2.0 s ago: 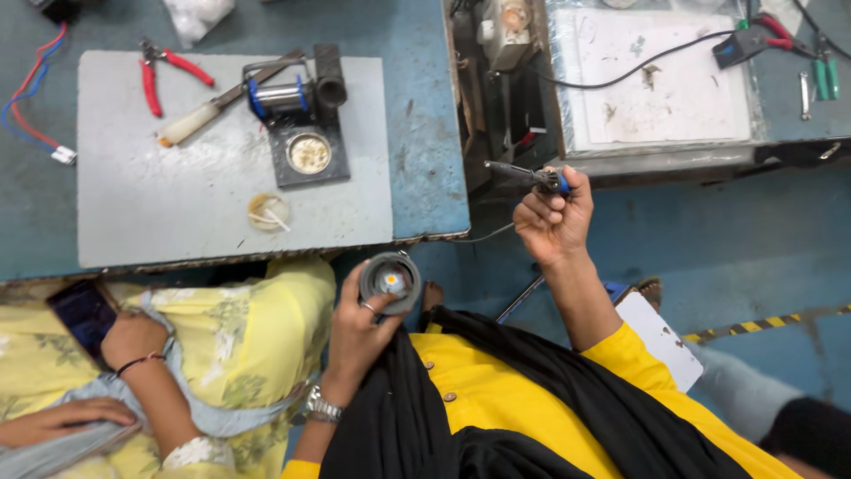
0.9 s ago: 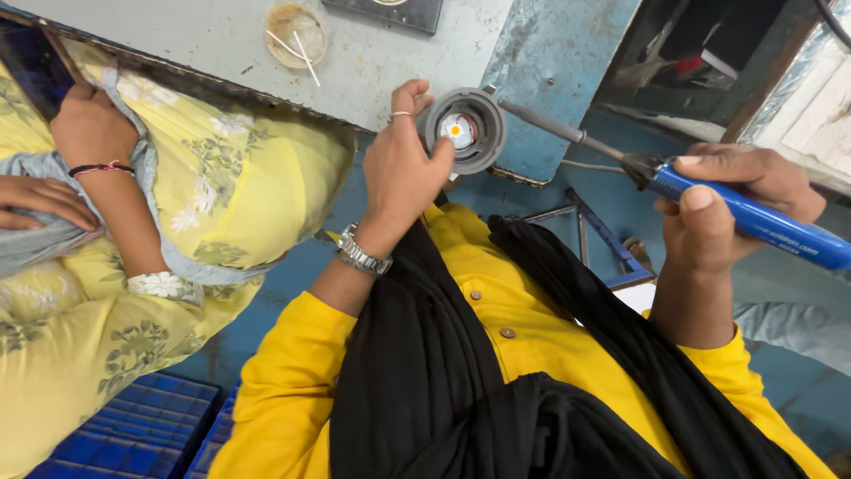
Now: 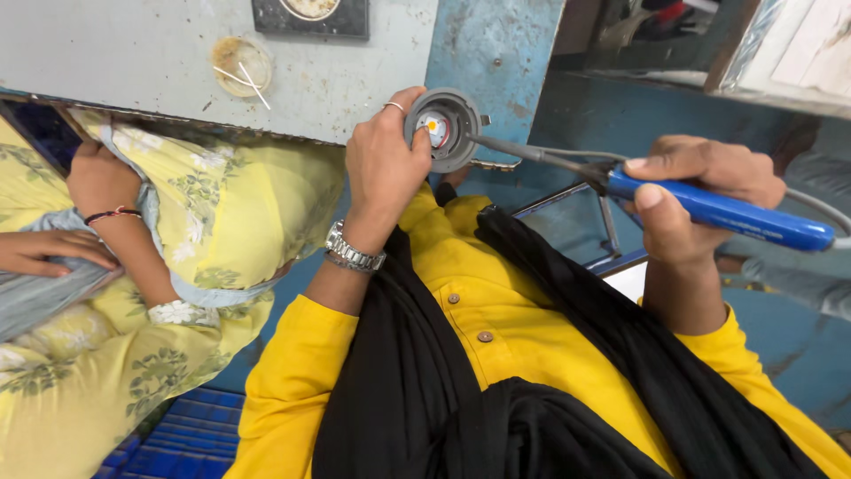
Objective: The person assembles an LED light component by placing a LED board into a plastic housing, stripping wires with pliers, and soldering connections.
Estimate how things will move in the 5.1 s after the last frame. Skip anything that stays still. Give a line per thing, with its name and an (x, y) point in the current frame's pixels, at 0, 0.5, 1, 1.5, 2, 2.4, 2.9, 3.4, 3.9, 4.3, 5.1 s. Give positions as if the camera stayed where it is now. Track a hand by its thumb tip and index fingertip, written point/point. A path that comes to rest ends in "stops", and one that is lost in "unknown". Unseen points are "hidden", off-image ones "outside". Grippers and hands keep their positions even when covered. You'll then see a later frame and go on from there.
blue-handled soldering iron: (618, 181) (607, 179) (515, 167) (500, 162) (497, 159) (497, 155) (499, 151) (498, 145) (500, 151) (498, 152) (496, 159)
right hand: (649, 179)/(644, 158) (630, 179)/(629, 160) (522, 169)/(520, 158) (502, 169)/(502, 157) (498, 163)/(500, 153) (497, 161)/(501, 151) (497, 153)/(499, 141) (493, 137)/(501, 132) (501, 151)/(502, 139) (497, 156)/(500, 142) (490, 161)/(491, 152)

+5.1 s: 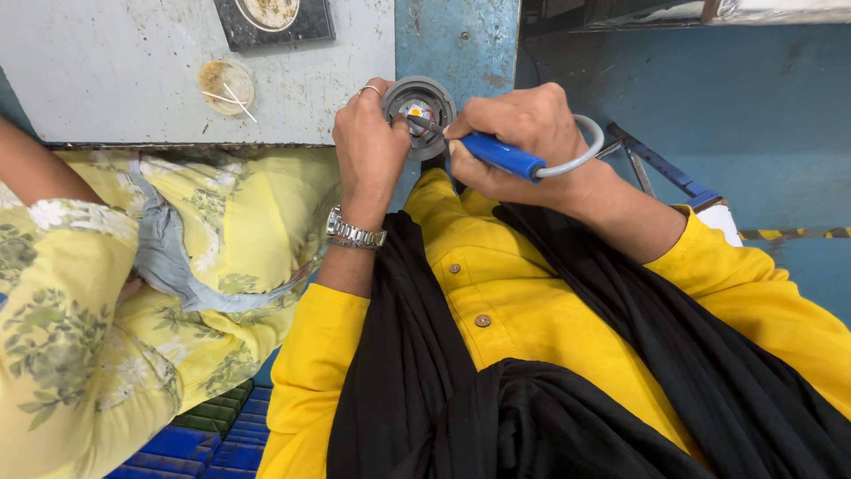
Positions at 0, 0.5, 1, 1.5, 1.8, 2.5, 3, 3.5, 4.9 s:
gray round LED light housing with wires: (418, 117) (420, 117) (419, 116) (418, 116) (419, 117) (418, 118) (421, 118) (418, 116) (450, 161)
blue-handled soldering iron: (465, 140) (469, 139) (469, 140) (467, 142) (465, 148) (458, 162) (461, 165) (483, 152) (742, 18)
left hand: (393, 115)/(390, 88) (393, 114)/(390, 88) (394, 115)/(391, 88) (393, 114)/(390, 87) (394, 114)/(390, 88) (394, 113)/(391, 88) (395, 116)/(391, 89) (395, 112)/(391, 87) (487, 189)/(401, 136)
right hand: (459, 143)/(460, 134) (467, 142)/(469, 131) (462, 145)/(465, 133) (463, 146)/(463, 135) (463, 152)/(463, 142) (457, 166)/(457, 157) (463, 171)/(460, 161) (480, 160)/(481, 149) (807, 87)/(763, 22)

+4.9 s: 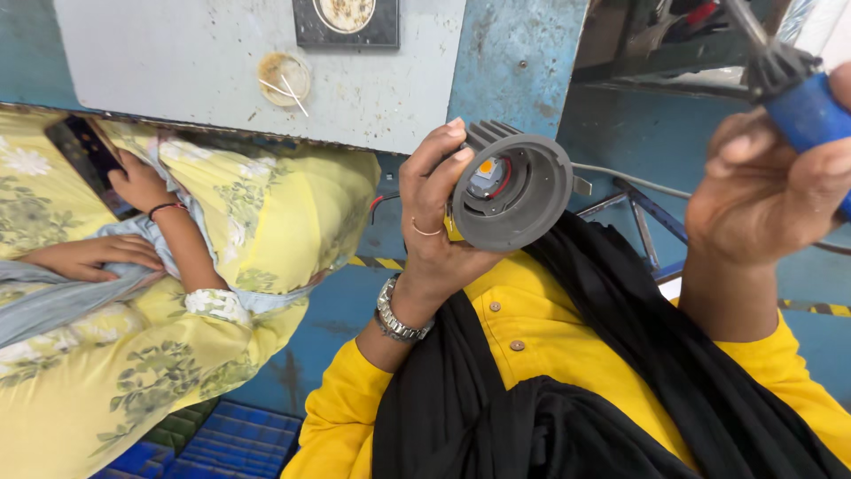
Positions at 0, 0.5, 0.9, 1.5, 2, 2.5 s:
gray round LED light housing with wires: (505, 186) (528, 181) (530, 190) (534, 184) (532, 178) (498, 79)
blue-handled soldering iron: (795, 87) (582, 37) (578, 26) (579, 20) (602, 25) (822, 71)
left hand: (533, 218)/(467, 155) (556, 219)/(500, 147) (560, 222)/(512, 154) (565, 218)/(514, 151) (559, 215)/(499, 141) (524, 117)/(456, 39)
right hand: outside/(813, 93) (512, 183)/(580, 76) (516, 163)/(571, 52) (538, 156)/(574, 44) (537, 151)/(597, 38) outside/(836, 50)

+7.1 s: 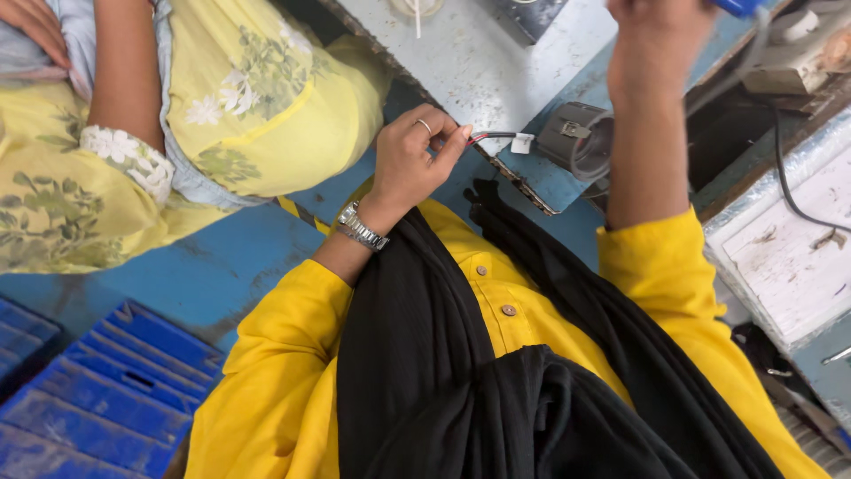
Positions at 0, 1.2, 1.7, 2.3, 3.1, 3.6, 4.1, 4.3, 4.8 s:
gray round LED light housing with wires: (578, 141) (615, 134) (590, 143) (589, 153) stops
blue-handled soldering iron: (725, 4) (692, 249) (665, 251) (668, 234) (668, 225) (659, 225) (655, 225) (651, 226) (692, 242)
left hand: (468, 128)/(451, 138) (535, 182)/(580, 133) (526, 165)/(557, 129) (541, 148)/(539, 127) (537, 145)/(535, 123) (543, 141)/(539, 125) (549, 139)/(542, 127) (551, 139)/(544, 127) (555, 143)/(554, 125)
right hand: outside/(672, 3) (726, 270)/(704, 247) (673, 259)/(680, 243) (669, 246)/(679, 231) (665, 234)/(673, 219) (652, 234)/(658, 219) (646, 238)/(654, 221) (640, 241)/(651, 223) (691, 253)/(695, 237)

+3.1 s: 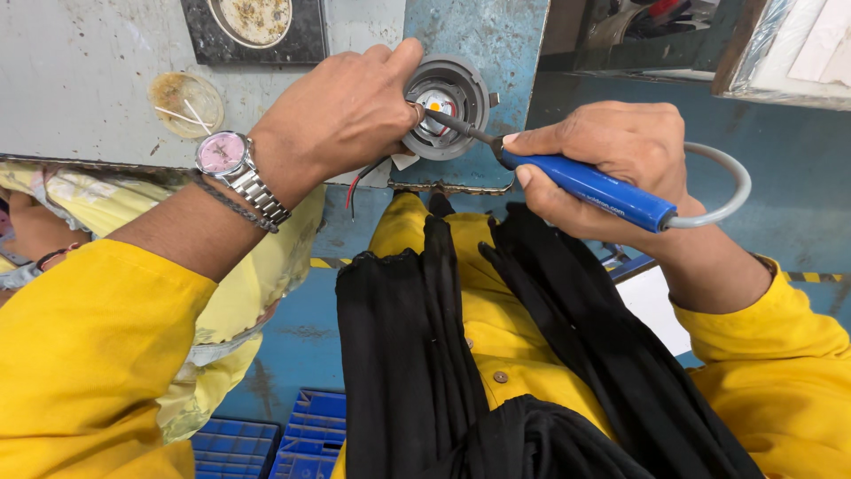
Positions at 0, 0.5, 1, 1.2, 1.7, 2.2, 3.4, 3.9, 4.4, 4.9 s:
blue-handled soldering iron: (516, 153) (510, 158) (506, 160) (501, 165) (548, 157) (534, 169) (503, 174) (499, 167) (498, 170) (652, 124)
left hand: (396, 137)/(373, 124) (397, 130)/(379, 122) (399, 124)/(385, 120) (400, 124)/(386, 120) (406, 124)/(395, 108) (449, 175)/(426, 75) (452, 164)/(420, 57) (455, 163)/(420, 58) (455, 163)/(422, 57) (457, 165)/(419, 42)
right hand: (521, 165)/(516, 142) (510, 172)/(501, 154) (512, 178)/(497, 161) (505, 187)/(493, 167) (555, 171)/(549, 149) (544, 182)/(540, 158) (518, 195)/(509, 174) (514, 181)/(506, 163) (513, 183)/(503, 165) (705, 106)/(664, 119)

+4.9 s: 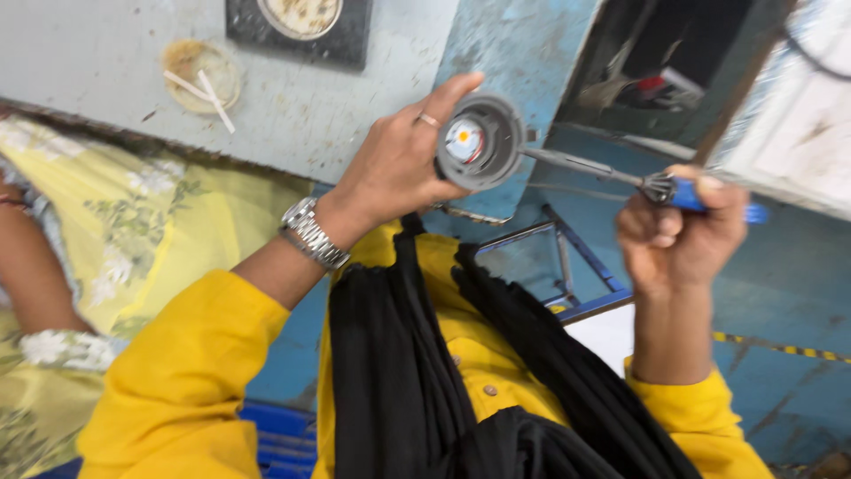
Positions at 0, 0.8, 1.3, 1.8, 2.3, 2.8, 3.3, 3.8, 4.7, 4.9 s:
gray round LED light housing with wires: (480, 141) (484, 141) (482, 142) (481, 142) (481, 142) (471, 142) (464, 135) (466, 130) (447, 124) (438, 123)
blue-handled soldering iron: (658, 188) (591, 209) (562, 210) (554, 212) (552, 214) (590, 229) (589, 219) (701, 250) (668, 250) (621, 239)
left hand: (480, 190)/(477, 72) (480, 188)/(481, 80) (481, 190)/(480, 82) (481, 190)/(481, 84) (480, 191)/(480, 81) (462, 219)/(468, 95) (433, 151)/(416, 146) (460, 100)/(468, 87) (434, 106)/(433, 101) (430, 132)/(422, 113)
right hand: (703, 181)/(670, 185) (625, 218)/(614, 199) (577, 223)/(583, 200) (567, 225)/(566, 209) (567, 225)/(567, 207) (608, 240)/(610, 218) (613, 229)/(613, 205) (754, 288)/(737, 254) (706, 276)/(686, 244) (652, 251)/(638, 227)

